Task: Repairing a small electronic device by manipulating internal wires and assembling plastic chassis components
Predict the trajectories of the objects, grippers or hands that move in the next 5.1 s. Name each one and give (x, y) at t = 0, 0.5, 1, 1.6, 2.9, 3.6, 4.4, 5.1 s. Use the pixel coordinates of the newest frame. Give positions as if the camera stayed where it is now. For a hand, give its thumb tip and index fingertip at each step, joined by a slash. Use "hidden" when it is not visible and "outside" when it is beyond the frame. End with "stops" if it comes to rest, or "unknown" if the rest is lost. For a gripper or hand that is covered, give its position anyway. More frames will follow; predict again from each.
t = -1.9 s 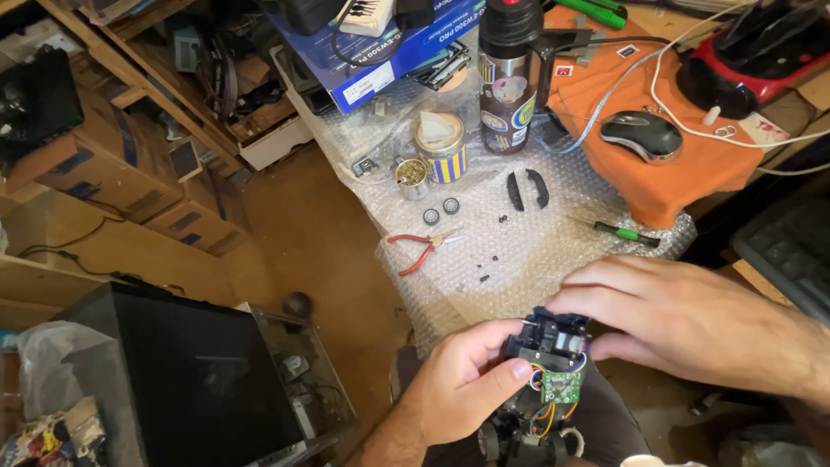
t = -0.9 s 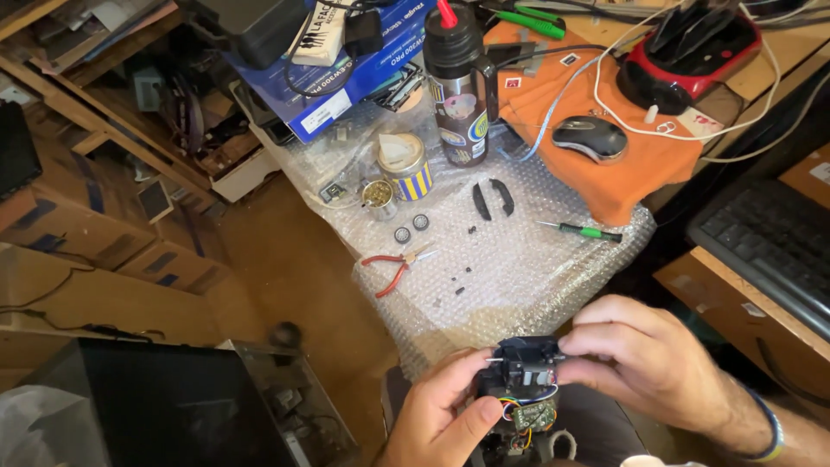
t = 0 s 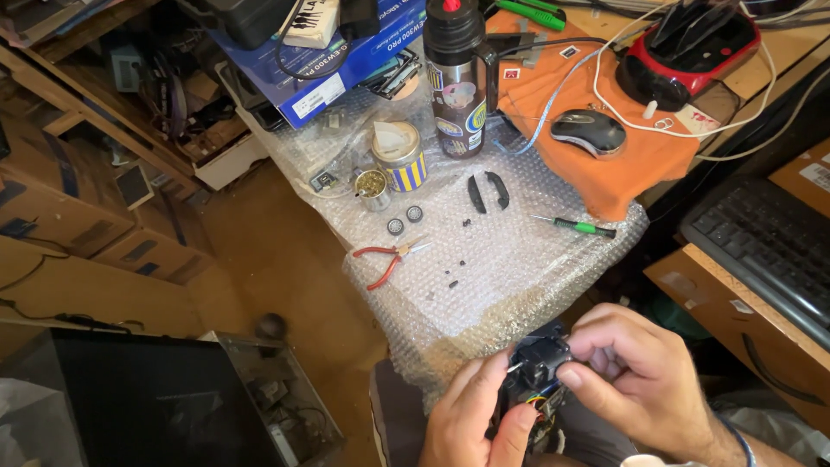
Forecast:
black toy car chassis with circuit board and wires: (533, 393) (531, 391) (527, 383) (519, 378) (486, 338) (489, 343) (497, 337) (504, 322)
small black motor housing: (550, 365) (550, 363) (545, 355) (533, 348) (487, 306) (490, 309) (513, 294) (517, 277)
left hand: (526, 405)/(513, 345) (530, 413)/(516, 352) (522, 403)/(509, 345) (503, 394)/(496, 342) (457, 334)/(452, 300) (460, 333)/(454, 306) (474, 320)/(472, 294) (482, 306)/(473, 284)
right hand: (561, 372)/(571, 361) (565, 373)/(573, 361) (559, 362)/(565, 351) (550, 357)/(554, 346) (505, 307)/(510, 304) (510, 314)/(515, 304) (515, 310)/(509, 279) (526, 286)/(533, 264)

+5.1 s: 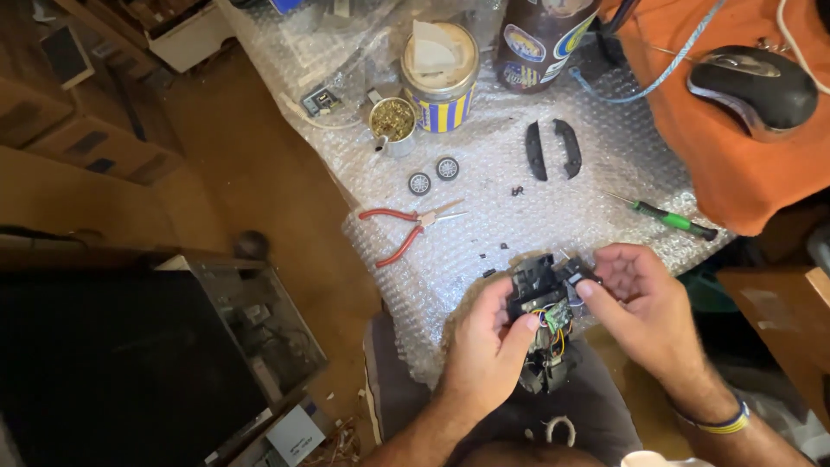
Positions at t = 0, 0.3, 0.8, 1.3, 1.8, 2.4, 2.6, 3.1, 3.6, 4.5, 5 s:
black toy car chassis with circuit board and wires: (545, 324) (542, 313) (534, 307) stops
left hand: (531, 318)/(519, 280) (529, 304)/(512, 262) (392, 319)/(478, 266) (352, 320)/(424, 279) (434, 288)/(436, 276) (471, 252)/(468, 255) (468, 255)/(469, 256) (463, 251)/(465, 258) (458, 273)/(466, 280) (515, 314)/(501, 292) (466, 300)/(461, 282)
right hand: (585, 287)/(598, 259) (585, 275)/(604, 250) (586, 284)/(602, 248) (594, 287)/(609, 251) (623, 306)/(634, 268) (628, 303)/(643, 270) (628, 303)/(641, 271) (627, 291)/(640, 264) (635, 295)/(646, 271) (549, 290)/(549, 272) (536, 271)/(531, 267)

